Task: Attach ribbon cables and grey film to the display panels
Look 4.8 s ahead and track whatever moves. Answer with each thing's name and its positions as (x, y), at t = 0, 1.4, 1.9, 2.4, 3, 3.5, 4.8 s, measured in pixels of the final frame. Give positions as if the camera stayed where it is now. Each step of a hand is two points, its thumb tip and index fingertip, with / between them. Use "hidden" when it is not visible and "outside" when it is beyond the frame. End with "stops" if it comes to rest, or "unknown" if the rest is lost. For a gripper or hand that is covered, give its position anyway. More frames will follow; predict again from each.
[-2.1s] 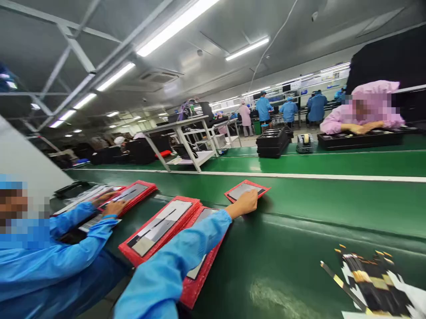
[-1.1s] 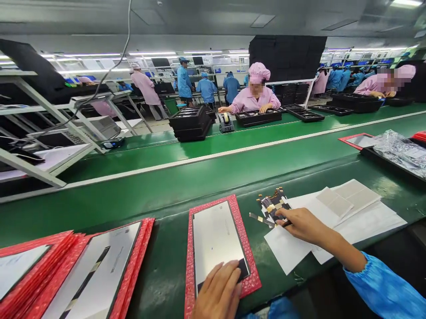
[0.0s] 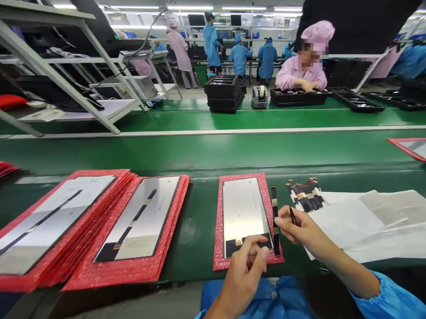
black ribbon cable: (275, 220) (241, 209) (239, 209) stops
black tweezers: (294, 218) (251, 210) (249, 211) (248, 212) (247, 212) (248, 212) (251, 207)
left hand: (262, 253)/(274, 241) (235, 255)/(238, 253) (235, 256)/(235, 252) (235, 256)/(235, 252) (237, 256)/(239, 237) (237, 257)/(241, 237) (242, 268)/(241, 246)
right hand: (276, 221)/(280, 225) (239, 217)/(244, 227) (239, 219)/(242, 228) (240, 220)/(241, 228) (238, 222)/(241, 228) (239, 221)/(244, 228) (242, 215)/(245, 218)

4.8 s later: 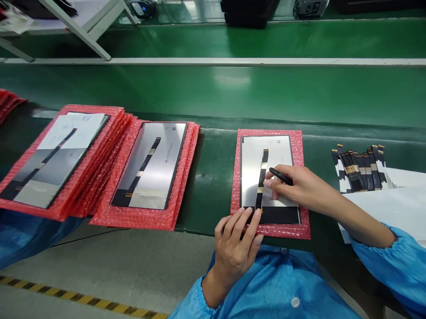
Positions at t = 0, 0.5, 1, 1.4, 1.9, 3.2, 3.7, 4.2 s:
black ribbon cable: (262, 179) (274, 179) stops
black tweezers: (281, 176) (313, 193) outside outside outside outside outside outside
grey film piece: hidden outside outside outside outside (386, 218) stops
white backing sheet with grey film: (393, 213) (393, 213) (393, 213) (388, 201) outside outside outside outside
left hand: (260, 235)/(262, 216) (255, 232)/(267, 222) (316, 239)/(350, 234) (419, 241)/outside outside outside (425, 199)/outside outside
right hand: (267, 184)/(269, 188) (301, 191)/(300, 211) outside outside outside outside outside outside

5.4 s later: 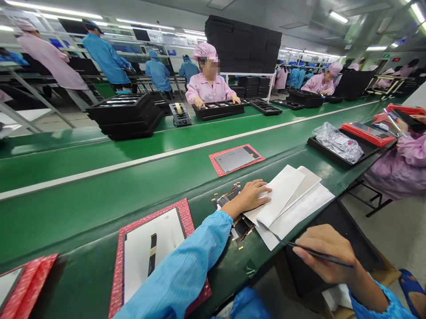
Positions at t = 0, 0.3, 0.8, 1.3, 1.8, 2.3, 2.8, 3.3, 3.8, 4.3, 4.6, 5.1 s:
black tweezers: (297, 237) (306, 256) (245, 269) (224, 255) (215, 263) (215, 264) (214, 264) stops
grey film piece: (253, 246) (250, 256) (201, 277) (186, 288) (179, 296) (180, 295) (179, 295) (177, 294) stops
left hand: (270, 201)/(272, 191) (249, 190)/(252, 192) (187, 291)/(183, 292) (161, 314)/outside outside outside outside (157, 318)/outside (157, 318)/outside stops

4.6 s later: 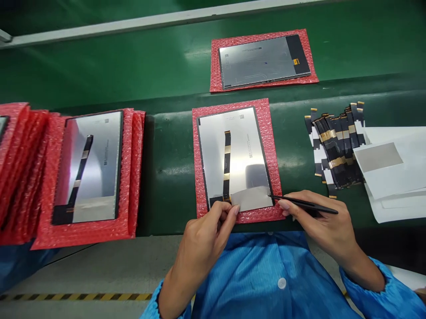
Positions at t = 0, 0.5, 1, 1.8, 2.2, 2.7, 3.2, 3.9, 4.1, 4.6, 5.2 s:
black tweezers: (305, 204) (305, 205) (305, 205) (324, 203) (308, 204) (287, 203) (285, 204) (281, 209) (284, 209) (287, 221) (280, 210)
left hand: (238, 214)/(234, 214) (238, 214)/(234, 215) (239, 213)/(234, 215) (240, 213)/(234, 214) (240, 212)/(235, 215) (242, 209)/(233, 215) (240, 214)/(240, 197) (247, 225)/(249, 203) (242, 230)/(244, 207) (242, 234)/(247, 214) (236, 233)/(239, 217)
right hand: (283, 204)/(282, 203) (283, 204)/(282, 201) (284, 205)/(282, 201) (298, 198)/(292, 181) (293, 195)/(281, 182) (273, 204)/(259, 196) (272, 207)/(262, 197) (288, 211)/(257, 201) (292, 216)/(262, 209) (287, 224)/(264, 220) (275, 214)/(257, 204)

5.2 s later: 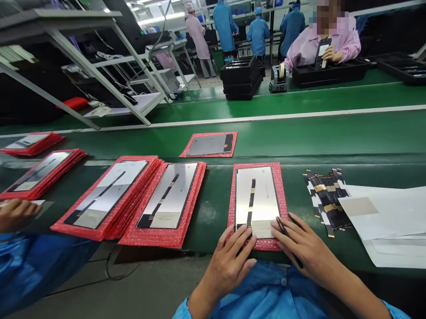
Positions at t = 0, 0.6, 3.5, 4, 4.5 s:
display panel on red bubble wrap: (257, 204) (255, 207) hidden (164, 203) (164, 203)
display panel on red bubble wrap: (210, 144) (210, 144) hidden hidden (252, 203)
black ribbon cable: (252, 202) (250, 206) hidden hidden (160, 202)
black tweezers: (289, 242) (288, 248) hidden (322, 249) (345, 209)
left hand: (253, 263)/(258, 241) (232, 202)/(230, 206) unknown

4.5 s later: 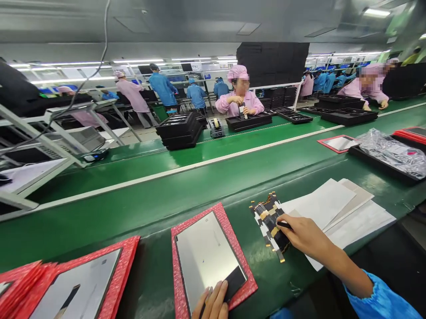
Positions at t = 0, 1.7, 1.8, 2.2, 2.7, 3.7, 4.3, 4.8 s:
display panel on red bubble wrap: (210, 261) (221, 259) stops
black tweezers: (285, 225) (286, 217) (286, 216) (289, 211) (258, 227) (211, 261) stops
black ribbon cable: hidden (272, 212) (273, 210) (274, 209) (248, 224) (203, 262) stops
left hand: (225, 305)/(227, 307) (202, 312)/(191, 287) (201, 313)/(190, 287) (191, 313)/(185, 287) outside/(212, 298) outside/(198, 308) stops
right hand: (282, 229)/(279, 226) (278, 226)/(287, 230) (278, 224)/(286, 227) (278, 222)/(285, 222) (244, 244)/(252, 241) (199, 285)/(207, 285) (198, 286)/(205, 287) (199, 287)/(204, 290)

